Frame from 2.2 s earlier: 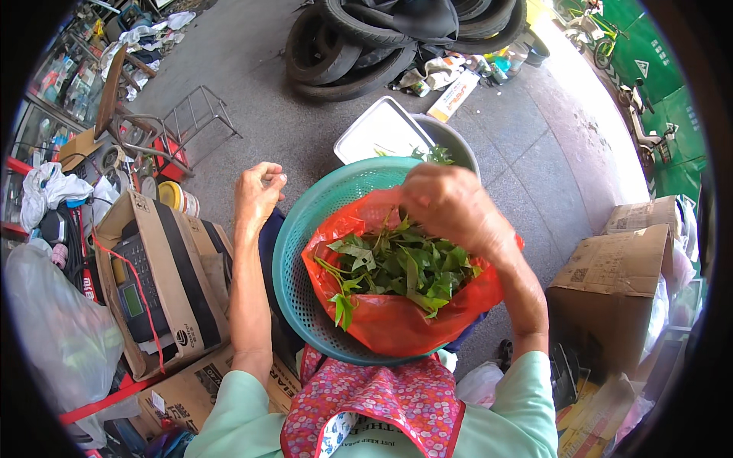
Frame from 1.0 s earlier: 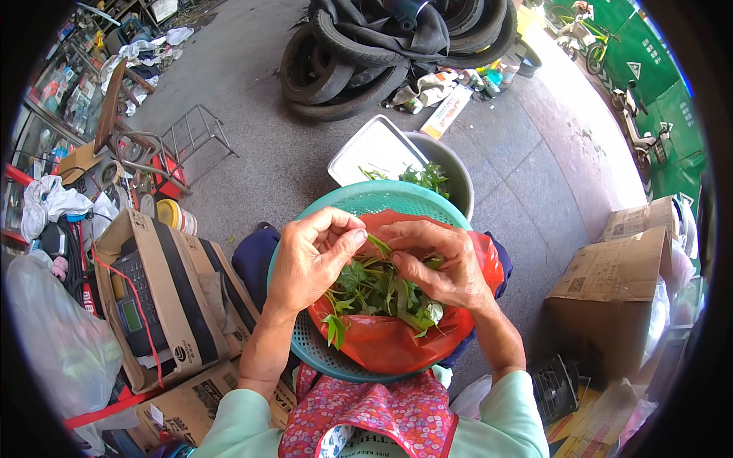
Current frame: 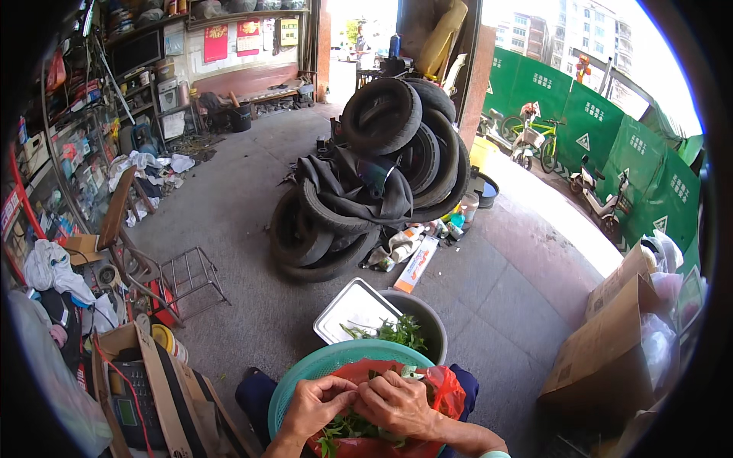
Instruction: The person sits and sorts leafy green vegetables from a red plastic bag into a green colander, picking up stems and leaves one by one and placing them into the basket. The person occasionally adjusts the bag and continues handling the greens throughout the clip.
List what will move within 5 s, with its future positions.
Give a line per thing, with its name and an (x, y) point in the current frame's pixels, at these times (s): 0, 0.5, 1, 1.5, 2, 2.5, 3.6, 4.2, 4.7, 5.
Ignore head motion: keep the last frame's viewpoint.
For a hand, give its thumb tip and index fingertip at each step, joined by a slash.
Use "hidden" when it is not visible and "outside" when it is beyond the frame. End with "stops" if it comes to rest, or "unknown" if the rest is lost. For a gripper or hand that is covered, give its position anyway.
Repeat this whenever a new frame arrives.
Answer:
red plastic bag: (433, 401) (433, 401) (433, 401) (433, 401) (372, 443) (376, 447) (369, 439) stops
leafy green sprig: (401, 380) (384, 376) (392, 314) hidden hidden hidden hidden hidden hidden hidden
bunch of leafy green stems: hidden hidden hidden hidden (372, 392) (371, 388) (363, 381) (363, 396) (367, 393) (371, 401)
left hand: (355, 393)/(356, 387) (354, 392)/(361, 387) (251, 348)/(250, 339) (309, 367)/(309, 362) (309, 413)/(320, 403) (306, 426)/(309, 421) (338, 388)/(338, 389) (356, 404)/(357, 400) (354, 393)/(360, 396) (350, 390)/(351, 395)
right hand: (360, 399)/(365, 392) (362, 402)/(367, 392) (406, 324)/(406, 310) (377, 400)/(374, 396) (384, 394)/(376, 385) (387, 395)/(380, 382) (377, 399)/(372, 381) (366, 412)/(371, 406) (381, 395)/(379, 387) (474, 353)/(467, 354)

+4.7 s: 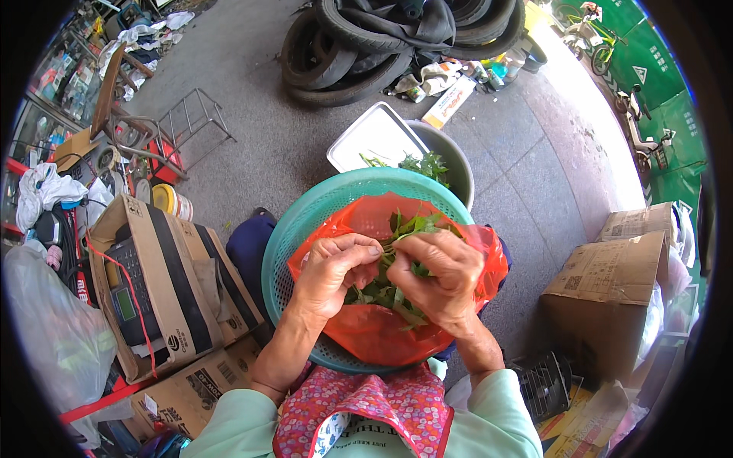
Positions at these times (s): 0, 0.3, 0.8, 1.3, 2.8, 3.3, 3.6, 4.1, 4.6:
bunch of leafy green stems: (389, 248) (394, 263) (371, 268) (460, 153) hidden hidden hidden hidden hidden
bunch of leafy green stems: hidden hidden hidden hidden (382, 274) (359, 298) (368, 313) (385, 315) (361, 304)
left hand: (372, 247)/(379, 251) (367, 241)/(368, 248) (367, 255)/(365, 257) (268, 228)/(273, 228) (317, 234)/(333, 236) (353, 260)/(354, 256) (368, 268)/(366, 266) (370, 266)/(373, 270) (327, 234)/(333, 244)
right hand: (407, 255)/(408, 244) (539, 228)/(532, 226) (374, 267)/(382, 252) (437, 144)/(436, 130) (417, 291)/(410, 269) (397, 270)/(394, 254) (380, 280)/(379, 267) (381, 288)/(383, 274) (596, 251)/(588, 232)

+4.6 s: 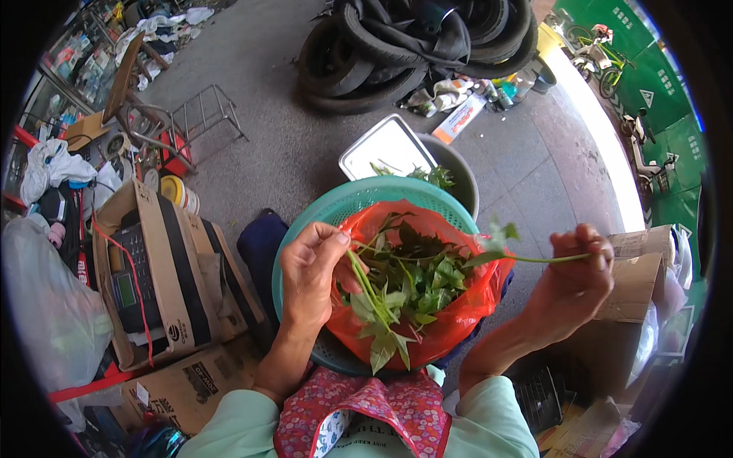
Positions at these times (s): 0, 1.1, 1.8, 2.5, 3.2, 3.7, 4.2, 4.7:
red plastic bag: (412, 325) (412, 325) (412, 325) (412, 325) (412, 325) (412, 325) (412, 325) (429, 291)
bunch of leafy green stems: (372, 300) (414, 304) (401, 314) (410, 306) (399, 305) (496, 226) hidden hidden
left hand: (340, 233)/(346, 243) (374, 254)/(370, 257) (383, 258)/(379, 264) (368, 257)/(363, 274) (378, 279)/(372, 285) (291, 210)/(296, 216) (277, 183)/(269, 173) (355, 235)/(358, 227)
right hand: (591, 256)/(583, 239) (409, 269)/(399, 263) (398, 283)/(405, 283) (581, 224)/(569, 220) (381, 302)/(393, 275) (512, 200)/(507, 184) (420, 160)/(425, 155) (372, 254)/(379, 250)

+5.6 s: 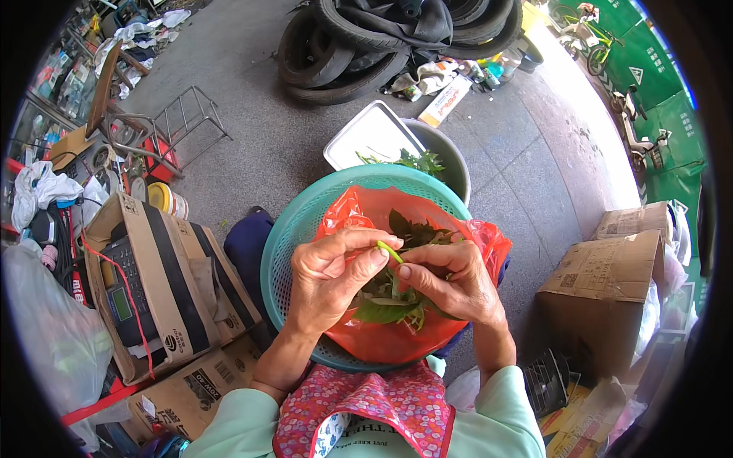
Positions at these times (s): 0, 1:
leafy green sprig: (395, 281) (429, 278)
left hand: (382, 254)/(386, 237) (422, 325)/(436, 312)
right hand: (399, 275)/(395, 264) (438, 318)/(445, 318)

